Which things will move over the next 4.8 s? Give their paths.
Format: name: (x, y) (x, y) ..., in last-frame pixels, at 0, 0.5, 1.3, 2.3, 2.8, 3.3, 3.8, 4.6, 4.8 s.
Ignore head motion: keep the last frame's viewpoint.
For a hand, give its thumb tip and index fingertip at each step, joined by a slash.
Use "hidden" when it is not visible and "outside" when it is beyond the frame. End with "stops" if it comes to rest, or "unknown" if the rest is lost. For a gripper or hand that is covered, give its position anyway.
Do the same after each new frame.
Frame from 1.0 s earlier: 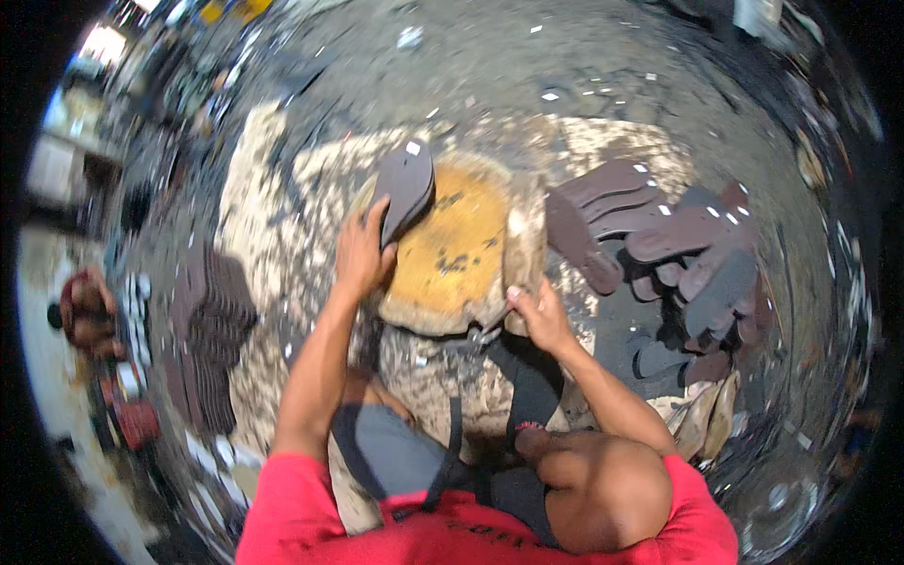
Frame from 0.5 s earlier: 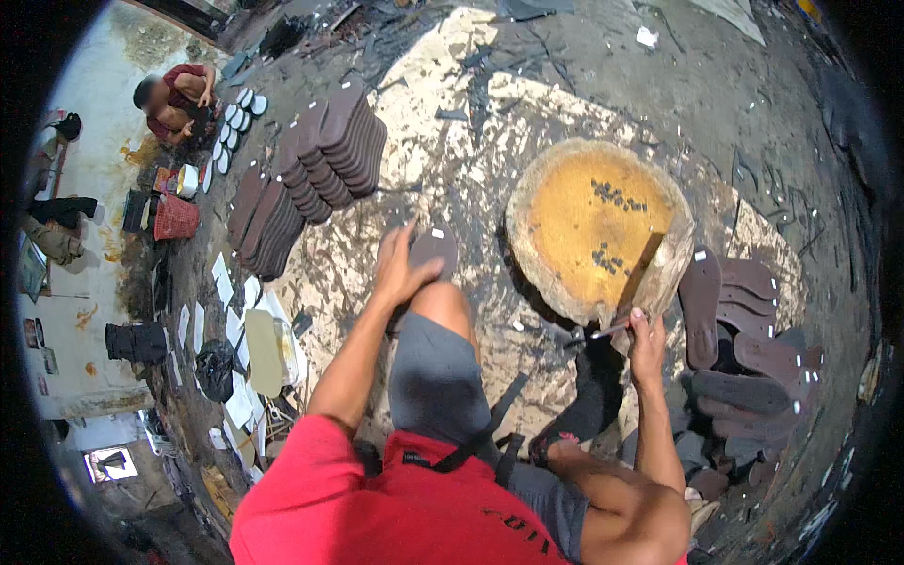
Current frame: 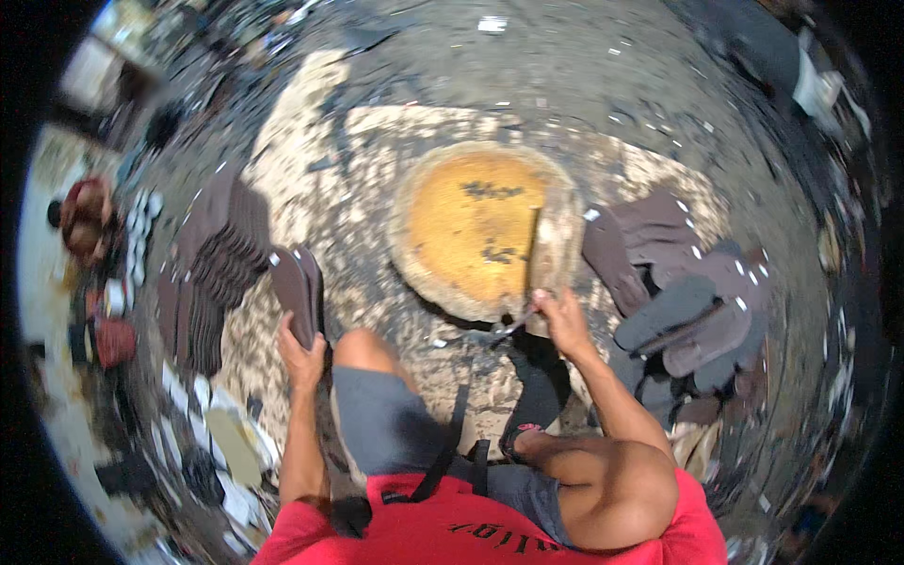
wooden club mallet: (552, 261) (579, 260) (574, 273) (651, 205) (559, 264) (570, 238) (514, 188) (607, 97) (466, 214)
brown flip-flop sole: (291, 294) (464, 192) stops
brown flip-flop sole: (311, 292) (499, 251) stops
small metal hole punch: (511, 325) (536, 323) (480, 212) (519, 211) (513, 225) (464, 157) (449, 169) (423, 189) (425, 194)
left hand: (327, 335)/(300, 309) (466, 286)/(474, 249) (496, 223)/(487, 226) (532, 223)/(525, 222) (514, 211)/(514, 210) (476, 160)/(474, 165) (487, 180)/(485, 168) (433, 200)/(431, 201) (438, 200)/(432, 196)
right hand: (537, 293)/(538, 290) (559, 297)/(563, 289) (564, 302)/(560, 299) (656, 246)/(628, 249) (571, 288)/(559, 301) (576, 260)/(562, 280) (521, 220)/(529, 233) (556, 137)/(531, 138) (477, 240)/(488, 242)

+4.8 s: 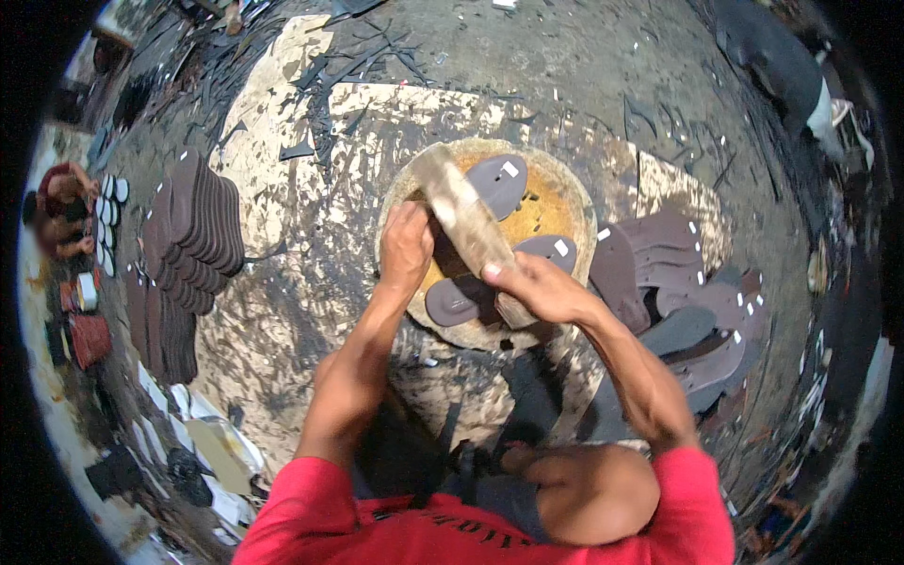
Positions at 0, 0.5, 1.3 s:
wooden club mallet: (469, 230) (529, 218) (533, 276)
small metal hole punch: (419, 198) (424, 214) (450, 257)
left hand: (435, 207)/(428, 201) (436, 221)/(433, 221) (457, 251)/(458, 254)
right hand: (483, 266)/(490, 260) (542, 249)/(521, 275) (541, 291)/(522, 315)

